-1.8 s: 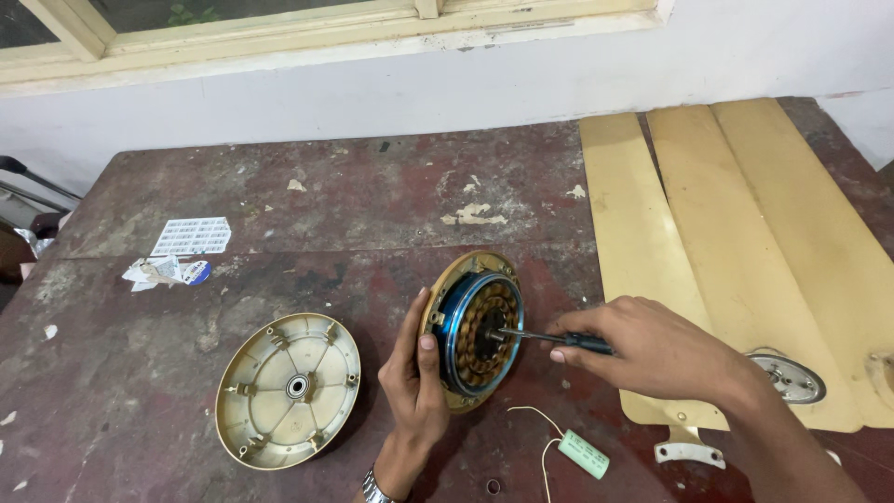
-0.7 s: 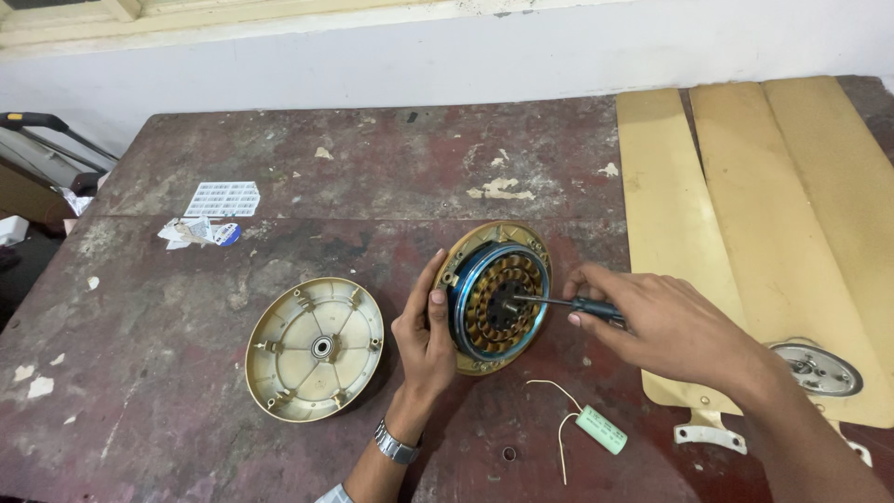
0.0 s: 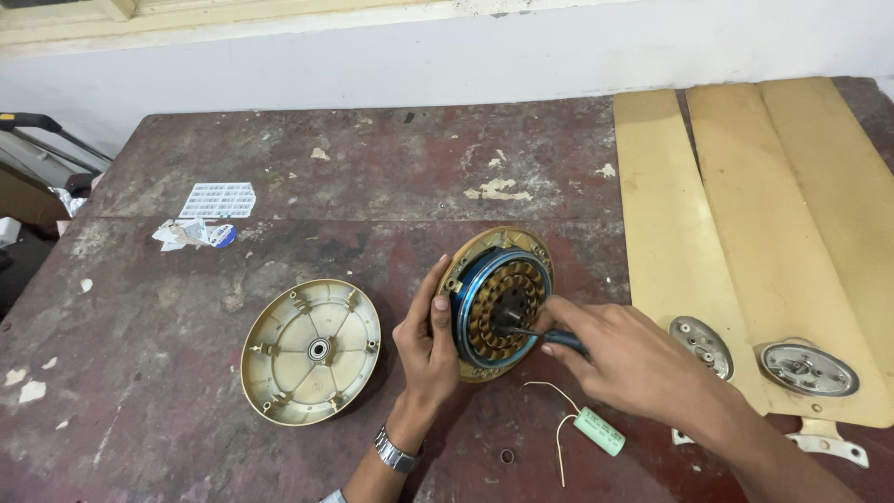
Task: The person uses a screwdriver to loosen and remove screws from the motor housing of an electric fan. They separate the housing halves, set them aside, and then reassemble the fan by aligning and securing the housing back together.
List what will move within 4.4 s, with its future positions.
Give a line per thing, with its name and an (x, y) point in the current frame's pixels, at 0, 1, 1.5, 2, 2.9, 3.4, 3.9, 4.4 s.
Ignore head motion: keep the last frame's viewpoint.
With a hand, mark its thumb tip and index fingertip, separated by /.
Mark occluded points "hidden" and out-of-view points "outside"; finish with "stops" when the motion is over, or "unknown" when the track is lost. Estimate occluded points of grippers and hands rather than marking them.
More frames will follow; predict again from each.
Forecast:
screwdriver with dark teal handle: (545, 335) (548, 342) (548, 333) (557, 304) (562, 329) (590, 316) (606, 281) (597, 279)
right hand: (540, 351)/(540, 317) (549, 349)/(545, 313) (541, 337)/(539, 313) (553, 320)/(550, 296) (556, 339)/(554, 315) (590, 334)/(595, 316) (608, 300)/(616, 281) (591, 293)/(588, 268)

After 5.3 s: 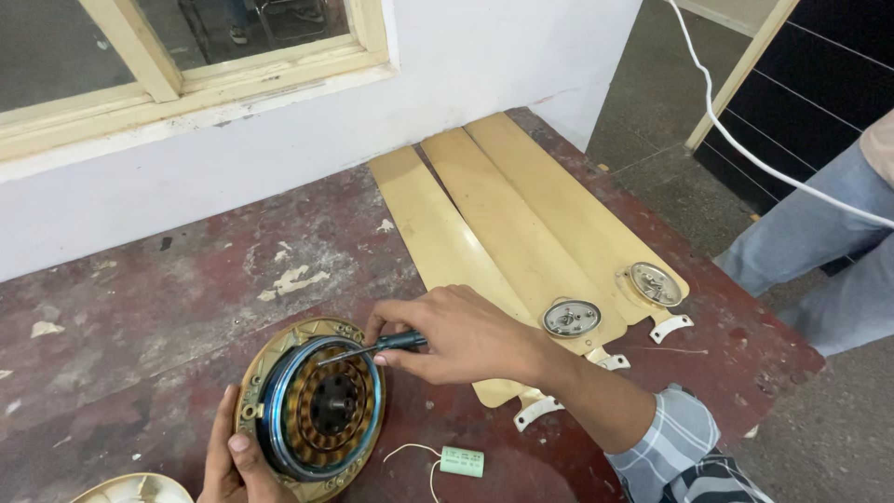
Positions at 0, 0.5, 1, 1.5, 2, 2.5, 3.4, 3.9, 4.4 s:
fan motor with copper coils and blue ring: (316, 407) (320, 408) (315, 412) (317, 412) (320, 412) (320, 414) (318, 414) (326, 421) (317, 412)
screwdriver with dark teal handle: (377, 347) (380, 364) (374, 384) (368, 383) (368, 418) (368, 394) (379, 377) (367, 430) (384, 375)
left hand: (232, 427)/(225, 392) (249, 429)/(234, 392) (248, 431)/(234, 391) stops
right hand: (382, 366)/(381, 341) (382, 385)/(374, 355) (384, 408)/(370, 376) (375, 399)/(374, 368) (367, 432)/(354, 407) (367, 411)/(359, 392) (397, 401)/(388, 380) (346, 445)/(322, 424) (402, 401)/(394, 379)

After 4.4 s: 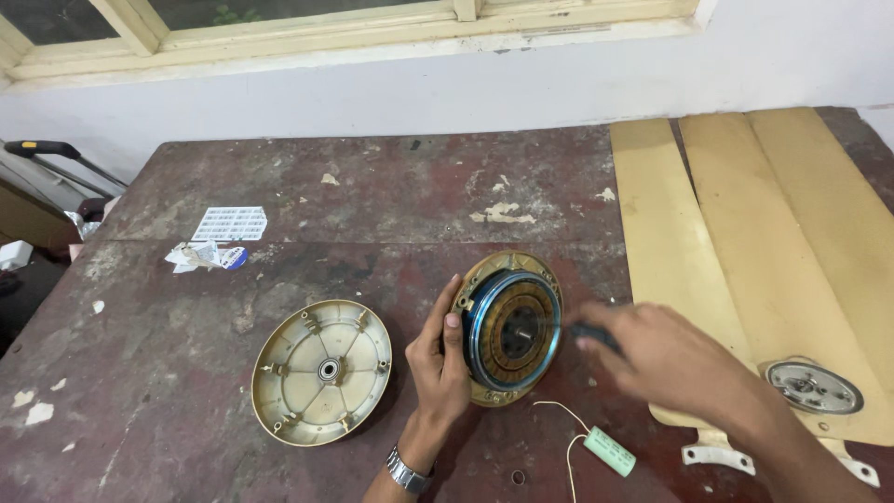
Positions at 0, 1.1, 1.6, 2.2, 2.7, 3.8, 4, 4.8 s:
screwdriver with dark teal handle: (576, 328) (578, 319) (576, 330) (567, 364) (582, 341) (561, 368) (571, 352) (562, 336)
right hand: (586, 358)/(580, 337) (580, 336)/(573, 310) (581, 345)/(574, 325) (573, 379)/(560, 358) (589, 363)/(577, 335) (563, 375)/(548, 355) (576, 366)/(565, 340) (575, 355)/(568, 317)

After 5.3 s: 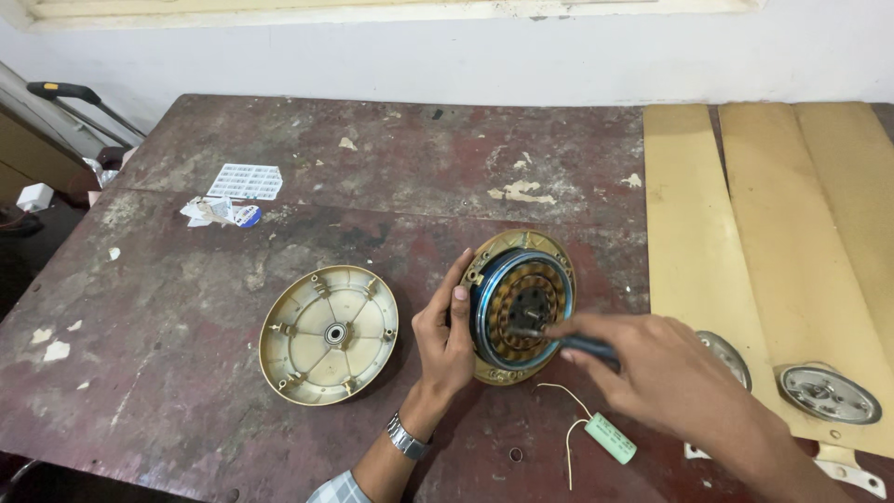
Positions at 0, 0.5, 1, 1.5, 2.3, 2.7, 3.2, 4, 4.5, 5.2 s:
screwdriver with dark teal handle: (566, 340) (578, 354) (600, 315) (603, 322) (605, 302) (576, 343) (580, 347) (572, 356) (571, 348) (618, 343)
right hand: (567, 360)/(557, 329) (586, 370)/(566, 346) (594, 331)/(581, 304) (595, 346)/(591, 316) (613, 323)/(603, 300) (592, 360)/(573, 333) (591, 363)/(571, 334) (578, 367)/(561, 335) (575, 361)/(557, 339) (628, 366)/(612, 341)

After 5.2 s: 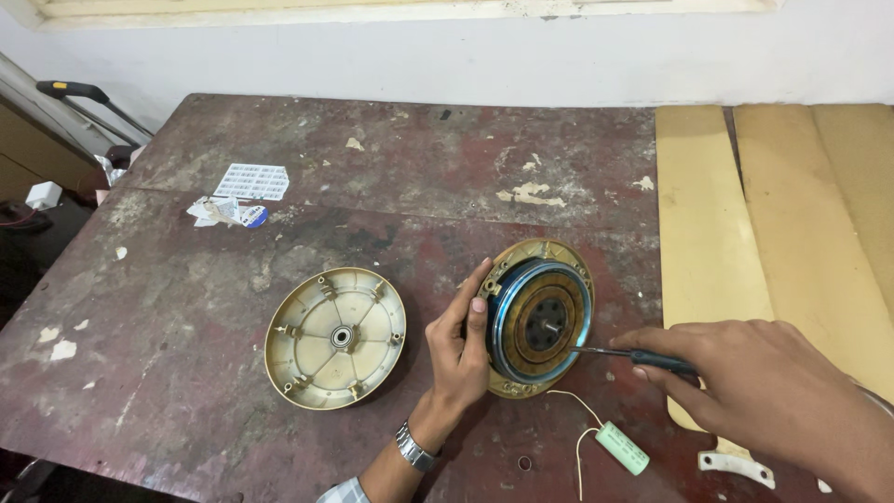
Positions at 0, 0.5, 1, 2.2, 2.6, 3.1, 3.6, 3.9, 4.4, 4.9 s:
screwdriver with dark teal handle: (633, 355) (621, 340) (617, 351) (599, 362) (599, 331) (591, 361) (599, 354) (590, 363) (589, 364) (608, 340)
right hand: (643, 380)/(626, 352) (634, 367)/(615, 333) (622, 371)/(640, 331) (609, 381)/(611, 343) (609, 359)/(613, 329) (611, 381)/(603, 346) (612, 372)/(605, 335) (611, 381)/(587, 337) (598, 382)/(592, 347) (611, 367)/(613, 337)

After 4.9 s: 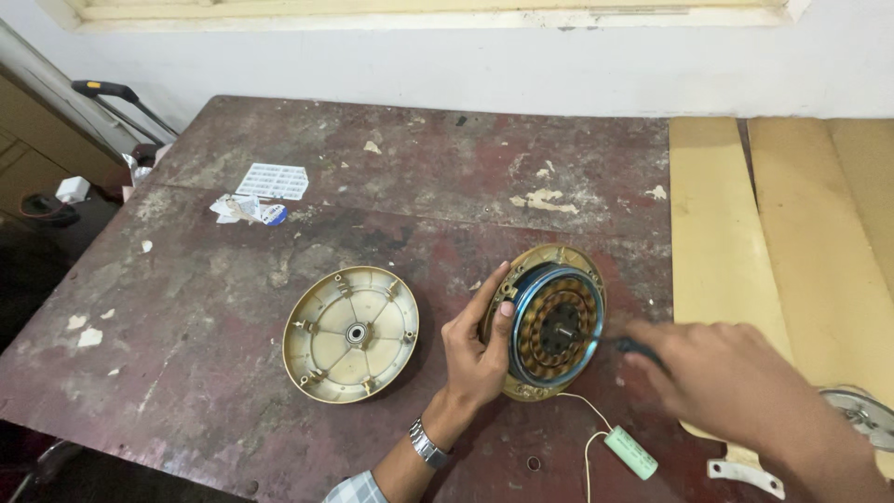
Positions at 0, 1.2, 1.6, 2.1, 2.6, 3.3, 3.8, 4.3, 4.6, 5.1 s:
screwdriver with dark teal handle: (622, 344) (603, 374) (616, 339) (614, 334) (614, 331) (613, 371) stops
left hand: (509, 302)/(502, 264) (507, 301)/(502, 263) (509, 306)/(506, 268) (508, 302)/(503, 264) (506, 303)/(501, 265) (499, 296)/(495, 261) stops
right hand: (624, 370)/(626, 341) (613, 389)/(593, 351) (626, 377)/(623, 342) (634, 370)/(626, 335) (619, 363)/(610, 328) (641, 396)/(602, 357) (650, 399)/(604, 351) (647, 397)/(605, 356) (646, 397)/(601, 354) (634, 395)/(600, 353)

